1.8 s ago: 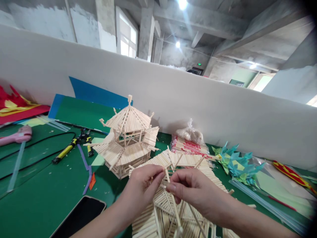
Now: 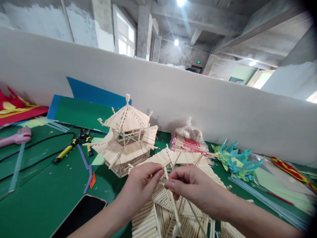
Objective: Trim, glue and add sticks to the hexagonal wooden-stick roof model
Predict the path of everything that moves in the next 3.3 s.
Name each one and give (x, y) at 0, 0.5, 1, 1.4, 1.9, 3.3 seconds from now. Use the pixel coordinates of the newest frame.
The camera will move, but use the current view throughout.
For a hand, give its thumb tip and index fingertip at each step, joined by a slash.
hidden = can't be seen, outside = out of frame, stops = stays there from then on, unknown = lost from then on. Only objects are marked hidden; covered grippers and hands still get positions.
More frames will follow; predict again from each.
left hand: (162, 172)/(164, 181) (164, 171)/(165, 179) (164, 171)/(167, 175) (164, 170)/(165, 177) (162, 171)/(164, 179) (161, 172)/(168, 160)
right hand: (166, 184)/(174, 197) (172, 184)/(179, 200) (166, 183)/(173, 197) (166, 183)/(173, 195) (167, 183)/(174, 196) (191, 234)/(186, 201)

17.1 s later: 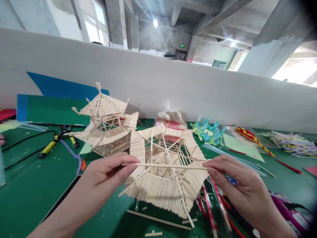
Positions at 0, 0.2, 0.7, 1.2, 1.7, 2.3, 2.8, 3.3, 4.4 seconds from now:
long wooden stick: (172, 166) (176, 162) (180, 159) (182, 159) (184, 160) (183, 163) (186, 165) (186, 163) (190, 169)
left hand: (136, 168)/(138, 169) (144, 159)/(145, 159) (138, 154)/(140, 154) (141, 156)/(144, 157) (144, 157)/(147, 159) (147, 159)/(148, 163) (152, 163)/(153, 164) (153, 162)/(154, 166) (154, 156)/(154, 153)
right hand: (210, 173)/(203, 170) (208, 167)/(204, 167) (193, 173)/(189, 168) (184, 173)/(178, 177) (182, 173)/(180, 179) (188, 173)/(185, 170) (192, 169)/(188, 163) (189, 167)/(186, 164) (202, 175)/(199, 171)

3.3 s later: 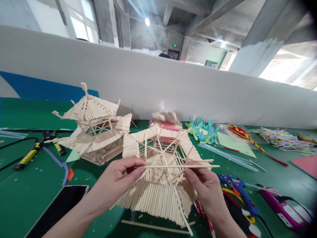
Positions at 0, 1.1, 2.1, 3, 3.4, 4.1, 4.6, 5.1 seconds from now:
long wooden stick: (182, 167) (187, 173) (187, 171) (187, 171) (188, 171) (187, 170) stops
left hand: (147, 169)/(149, 172) (148, 161)/(149, 158) (149, 159)/(146, 165) (148, 160)/(147, 163) (149, 162)/(150, 159) (145, 157)/(139, 154) (177, 170)/(183, 166) (175, 169)/(185, 170)
right hand: (185, 171)/(182, 168) (199, 179)/(196, 174) (190, 172)/(187, 167) (188, 172)/(186, 167) (192, 173)/(189, 168) (189, 172)/(186, 166) (190, 170)/(186, 165) (189, 174)/(188, 165)

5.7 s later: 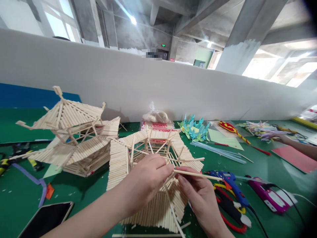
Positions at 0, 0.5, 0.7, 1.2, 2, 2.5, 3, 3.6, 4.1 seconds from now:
left hand: (168, 173)/(175, 173) (166, 173)/(175, 174) (165, 174)/(175, 173) (165, 176)/(174, 171) (133, 162)/(141, 160) (133, 162)/(140, 163) (133, 162)/(140, 163) (134, 162)/(141, 162) (175, 171)/(177, 173)

